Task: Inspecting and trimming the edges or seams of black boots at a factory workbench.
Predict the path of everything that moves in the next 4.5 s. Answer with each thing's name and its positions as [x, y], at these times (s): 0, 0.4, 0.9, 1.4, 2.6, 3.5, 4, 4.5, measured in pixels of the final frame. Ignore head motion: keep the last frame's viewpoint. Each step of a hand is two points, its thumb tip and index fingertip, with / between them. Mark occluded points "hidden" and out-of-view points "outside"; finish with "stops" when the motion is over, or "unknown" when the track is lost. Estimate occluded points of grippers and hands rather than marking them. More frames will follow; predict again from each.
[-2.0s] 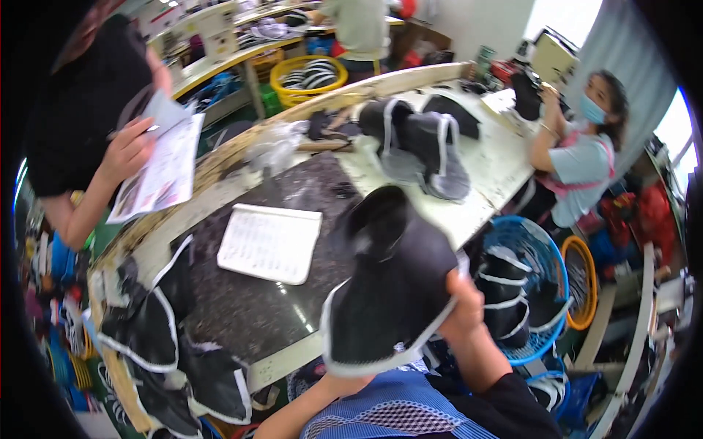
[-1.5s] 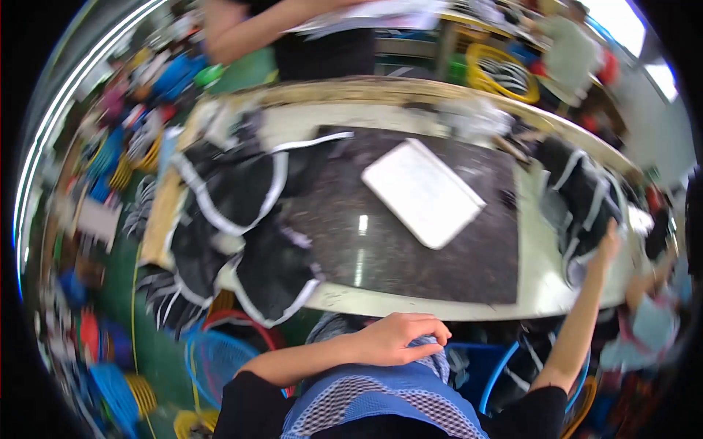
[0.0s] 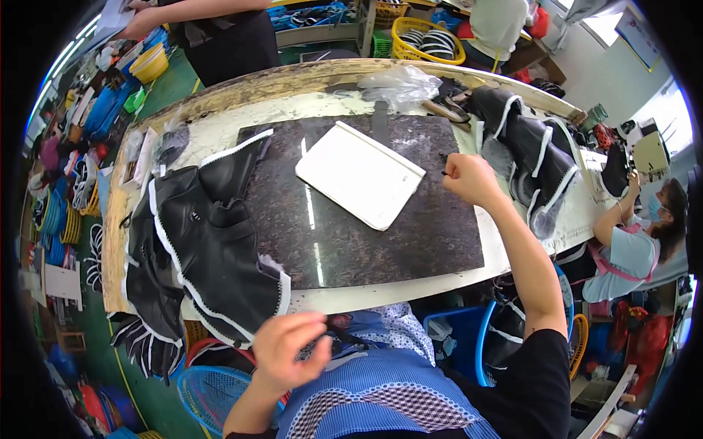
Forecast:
black boot upper with white trim: [220, 258] [220, 258] [203, 252] [200, 252] [236, 268] stops
small black zipper slider: [444, 172] [372, 295] [342, 287] hidden [338, 270] [324, 283] [319, 276] hidden
left hand: [326, 337]/[319, 324] [358, 293]/[379, 307] [281, 292]/[261, 296] [211, 311]/[215, 326] [298, 273]/[301, 269] [314, 274]/[311, 294] [316, 270]/[318, 285] [326, 283]/[332, 278]
right hand: [447, 179]/[450, 178] [377, 302]/[376, 294] [348, 274]/[343, 278] [251, 318]/[247, 310] [342, 276]/[340, 269] [337, 284]/[332, 277] [332, 271]/[324, 266] [334, 280]/[328, 271]

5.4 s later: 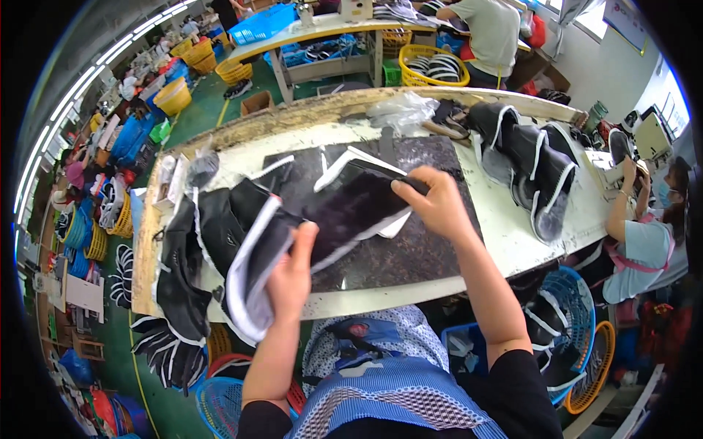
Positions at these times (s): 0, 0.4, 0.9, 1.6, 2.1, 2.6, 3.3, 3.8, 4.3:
black boot upper with white trim: [308, 230] [319, 257] [342, 263] [348, 260] [348, 259] [350, 257] [343, 259] [327, 263] [342, 288]
small black zipper slider: hidden hidden hidden [374, 278] hidden hidden [377, 262] [364, 264] [402, 228]
left hand: [308, 235]/[303, 228] [338, 252]/[341, 254] [362, 260]/[361, 261] [374, 288]/[367, 265] [371, 288]/[366, 274] [370, 276]/[372, 277] [374, 280]/[372, 280] [358, 294]/[357, 286] [354, 317]/[356, 290]
right hand: [396, 188]/[400, 184] [361, 286]/[346, 271] [376, 294]/[384, 290] [383, 270]/[375, 265] [384, 278]/[380, 277] [385, 274]/[382, 274] [393, 268]/[389, 249] [375, 272]/[377, 264] [404, 239]/[412, 229]

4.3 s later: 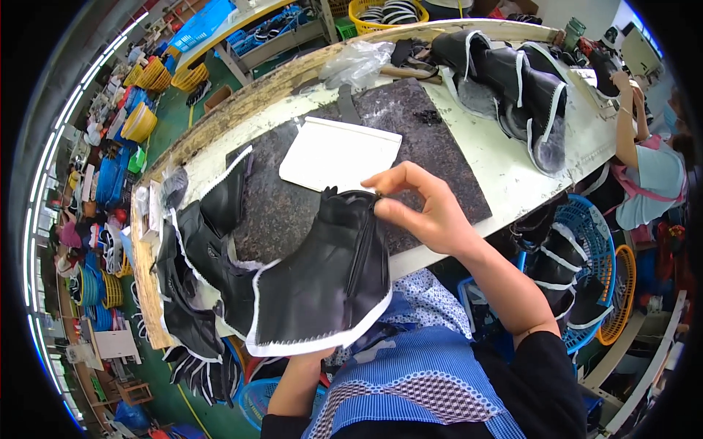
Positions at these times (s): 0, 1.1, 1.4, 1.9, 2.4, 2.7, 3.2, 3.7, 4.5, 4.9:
black boot upper with white trim: [327, 280] [546, 160] [492, 68] [444, 78] stops
black boot upper with white trim: [218, 269] [218, 269] [218, 269] [238, 281] [228, 279] [225, 257] [267, 245] [279, 234] [269, 230] [269, 230]
white notebook: [341, 155] [341, 155] [341, 155] [335, 163] [589, 215] [570, 249] [564, 217] [546, 221] stops
small black zipper slider: hidden hidden hidden hidden hidden hidden hidden hidden [382, 179] [369, 263]
left hand: [351, 306]/[345, 276] [457, 310]/[465, 292] [343, 298]/[344, 285] [204, 251]/[189, 249] [185, 248]/[185, 248] [158, 227]/[173, 218] [212, 199]/[216, 198] [231, 213]/[214, 201] [368, 246]/[362, 225] [369, 273]/[376, 266]
right hand: [381, 211]/[388, 196] [543, 163]/[543, 135] [453, 73]/[470, 70] [380, 157]/[392, 141] [627, 199]/[620, 195] [597, 233]/[590, 234] [578, 206]/[577, 210] [435, 122]/[436, 106] [382, 161]/[383, 177] [375, 261]/[373, 259]

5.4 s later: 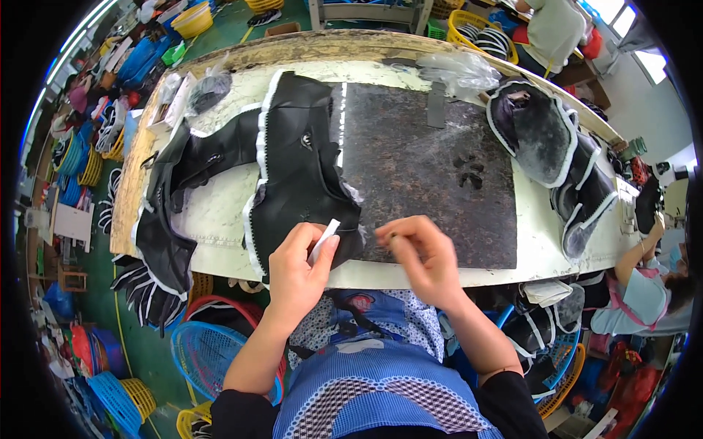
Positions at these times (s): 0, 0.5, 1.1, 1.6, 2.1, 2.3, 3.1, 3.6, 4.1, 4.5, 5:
black boot upper with white trim: [302, 181] [271, 199] [325, 177] [359, 169] [354, 167] [354, 166] [354, 161] [355, 161] [348, 161] [336, 153] [306, 168]
small black zipper slider: [391, 236] [346, 245] [402, 264] [423, 242] [420, 241] [418, 238] [422, 233] [423, 231] [412, 219] hidden hidden
left hand: [334, 239]/[326, 242] [340, 258]/[356, 285] [378, 237]/[391, 229] [413, 228]/[413, 237] [413, 229]/[411, 242] [412, 229]/[409, 241] [416, 220]/[413, 236] [417, 218]/[417, 233] [414, 229]/[412, 240] [392, 247]/[397, 216] [311, 167]/[314, 163]
right hand: [393, 243]/[388, 238] [353, 225]/[346, 230] [412, 253]/[408, 252] [430, 245]/[432, 239] [427, 247]/[431, 239] [426, 241]/[429, 232] [431, 234]/[434, 226] [430, 233]/[435, 226] [423, 223]/[421, 215] [434, 193]/[436, 171] [414, 154]/[417, 148]

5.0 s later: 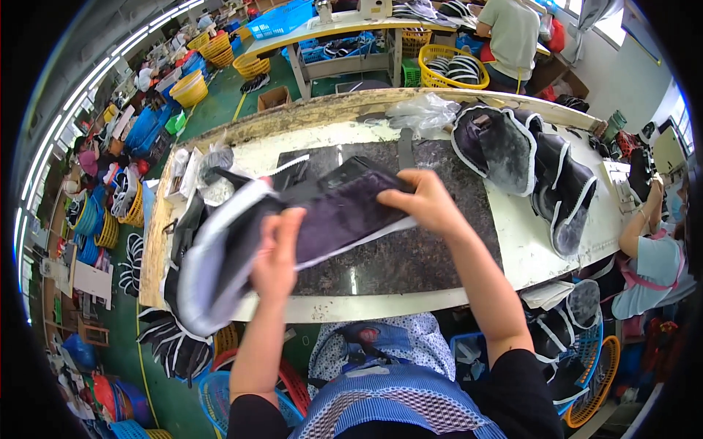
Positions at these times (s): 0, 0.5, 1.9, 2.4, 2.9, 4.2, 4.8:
black boot upper with white trim: [297, 225] [322, 247] [355, 247] [362, 245] [355, 238] [348, 244] [349, 248]
left hand: [297, 223]/[300, 220] [341, 241]/[338, 259] [378, 272]/[377, 269] [381, 265]/[375, 266] [373, 256]/[379, 251] [381, 255]/[380, 263] [381, 277]/[382, 277]
right hand: [383, 198]/[387, 193] [374, 270]/[362, 251] [391, 252]/[380, 240] [401, 256]/[396, 254] [392, 248]/[384, 244] [403, 248]/[401, 227] [402, 253]/[405, 244]

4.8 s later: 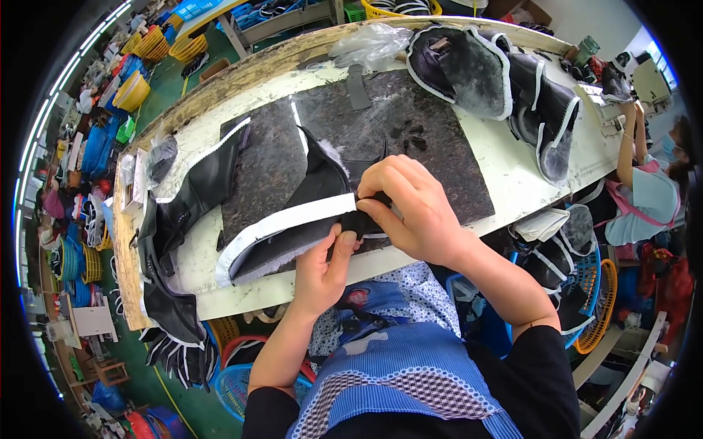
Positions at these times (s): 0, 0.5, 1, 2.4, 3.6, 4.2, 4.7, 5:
black boot upper with white trim: [313, 209] [331, 245] [311, 237] [483, 102] stops
black boot upper with white trim: [165, 288] [165, 288] [165, 288] [170, 291] [276, 206] [290, 215] [321, 200] [332, 197]
small black zipper slider: [358, 202] [393, 164] hidden hidden hidden hidden hidden hidden
small black zipper slider: hidden hidden hidden hidden [408, 219] [359, 263] [398, 258] [423, 243]
left hand: [353, 237]/[355, 235] [360, 277]/[352, 251] [333, 252]/[333, 236] [167, 288]/[154, 289] [309, 290]/[301, 281] [369, 298]/[373, 302] [371, 249]/[379, 235] [387, 244]/[390, 237]
right hand: [371, 204]/[372, 194] [397, 178]/[404, 170] [357, 206]/[366, 166] [469, 143]/[469, 135] [410, 213]/[404, 214] [364, 260]/[362, 261] [395, 266]/[393, 261] [429, 246]/[425, 239]

